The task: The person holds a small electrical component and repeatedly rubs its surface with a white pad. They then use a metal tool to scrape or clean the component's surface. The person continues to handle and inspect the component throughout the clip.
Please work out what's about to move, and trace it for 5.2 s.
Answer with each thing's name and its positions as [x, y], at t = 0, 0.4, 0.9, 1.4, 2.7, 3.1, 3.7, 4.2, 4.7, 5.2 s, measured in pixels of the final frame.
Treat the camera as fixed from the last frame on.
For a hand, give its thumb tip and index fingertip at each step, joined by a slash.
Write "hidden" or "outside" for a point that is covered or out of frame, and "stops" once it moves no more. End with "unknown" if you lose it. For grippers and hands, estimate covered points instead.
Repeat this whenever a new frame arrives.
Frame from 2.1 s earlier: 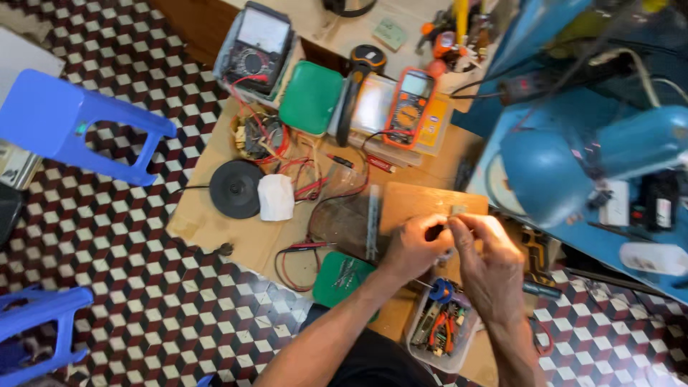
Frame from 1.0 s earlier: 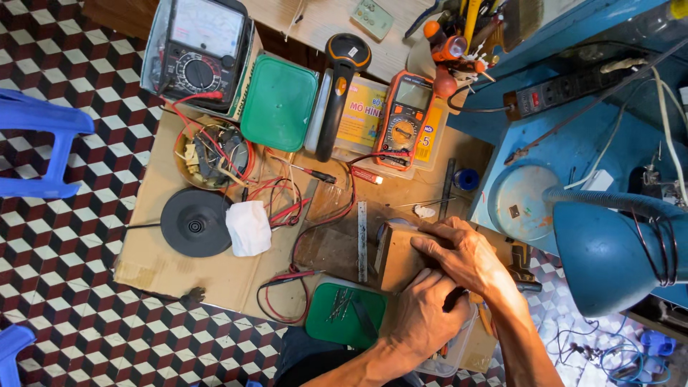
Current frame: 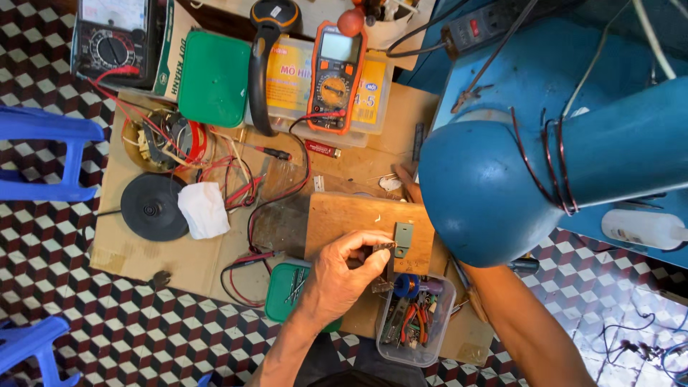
small dark rectangular electrical component: [382, 269] [380, 275] [380, 267] [378, 256] [386, 255] stops
long metal tweezers: [360, 219] [405, 290] outside [457, 352] [436, 325] [426, 325] [421, 330] stops
left hand: [385, 256]/[390, 243] [382, 262]/[386, 248] [384, 253]/[392, 243] [380, 242]/[388, 235] [382, 243]/[388, 233] [385, 248]/[387, 232] stops
right hand: [426, 179]/[433, 172] [428, 196]/[431, 187] [502, 345]/[500, 322] [434, 288]/[444, 283] [412, 258]/[420, 251] [409, 257]/[418, 250] stops

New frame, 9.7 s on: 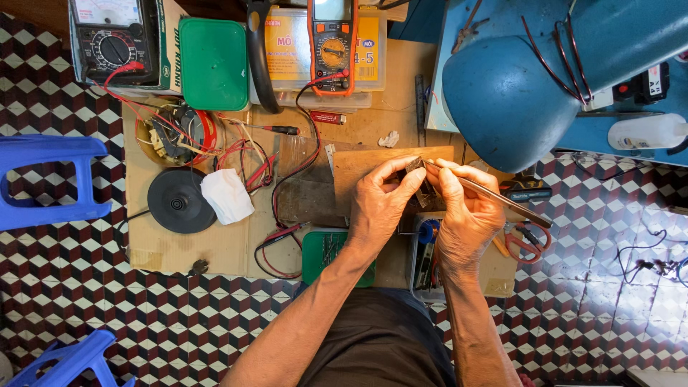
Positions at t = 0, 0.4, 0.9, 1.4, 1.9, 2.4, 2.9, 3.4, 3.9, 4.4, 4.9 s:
right hand: [445, 173]/[452, 165] [448, 173]/[454, 165] [446, 175]/[454, 167] [445, 174]/[452, 166] [446, 175]/[452, 167] [444, 174]/[452, 166] [448, 174]/[454, 166] [452, 174]/[459, 167] [452, 172]/[460, 166] [452, 171]/[460, 166] [464, 172]/[472, 167]

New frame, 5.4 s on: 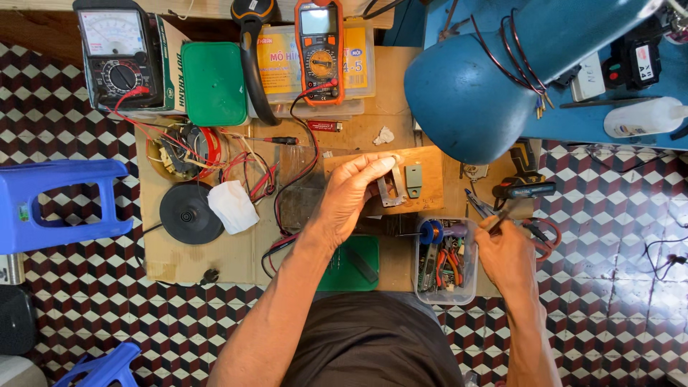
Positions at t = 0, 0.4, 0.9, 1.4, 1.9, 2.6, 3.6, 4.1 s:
small dark rectangular electrical component: [388, 185] [393, 185] [389, 182] [390, 183] [390, 192] [399, 203] [406, 199] [405, 198]
long metal tweezers: [497, 218] [464, 187] [464, 191] [463, 193] hidden hidden hidden hidden
left hand: [385, 163]/[397, 161] [388, 159]/[406, 161] [383, 157]/[400, 156] [386, 158]/[402, 160] [392, 165]/[406, 169] [410, 182]/[412, 181] [403, 172]/[407, 169] [403, 174]/[409, 169]
right hand: [480, 225]/[484, 224] [472, 205]/[477, 200] [462, 199]/[466, 180] [457, 201]/[461, 180] [435, 168]/[432, 158] [428, 179]/[422, 172] [415, 185]/[415, 189] [415, 186]/[415, 189]

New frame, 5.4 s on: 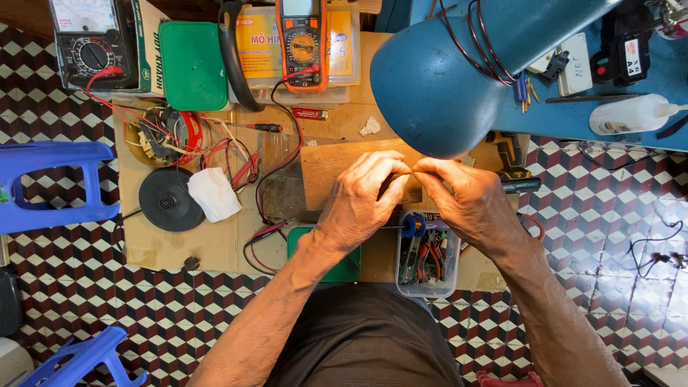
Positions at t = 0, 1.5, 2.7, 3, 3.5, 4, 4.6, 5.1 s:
small dark rectangular electrical component: [391, 191] hidden hidden hidden [379, 201] [380, 204] [383, 201] [388, 195]
right hand: [422, 180]/[421, 165] [415, 185]/[417, 173] [421, 182]/[420, 182] [426, 180]/[422, 164] [432, 190]/[412, 171] [434, 194]/[415, 176] [434, 194]/[423, 177] [424, 172]/[418, 160]

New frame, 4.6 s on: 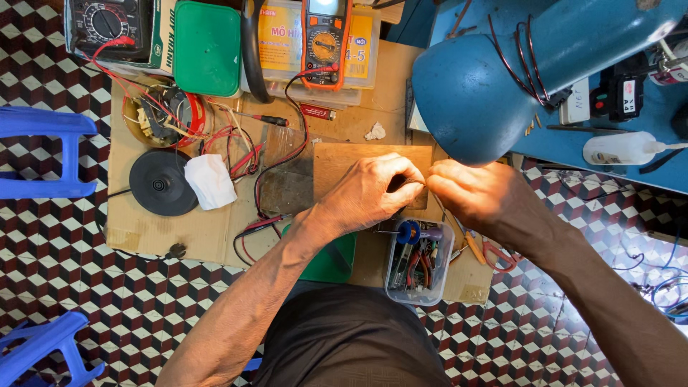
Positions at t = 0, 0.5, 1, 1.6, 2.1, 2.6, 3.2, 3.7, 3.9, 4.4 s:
small dark rectangular electrical component: [396, 200] [399, 195] [404, 196] [405, 188] [406, 184] [409, 177] [416, 177] [420, 179] stops
left hand: [417, 187]/[415, 182] [413, 173]/[419, 173] [413, 174]/[419, 175] [421, 173]/[419, 171] [412, 160]/[415, 157] [414, 154]/[419, 150] [411, 145]/[421, 148] [415, 155]/[421, 155] stops
right hand: [443, 199]/[434, 181] [435, 177]/[430, 164] [436, 177]/[430, 168] [436, 167]/[432, 178] [441, 161]/[430, 171] [425, 178]/[426, 163] [428, 176]/[429, 162] [427, 180]/[433, 164] stops

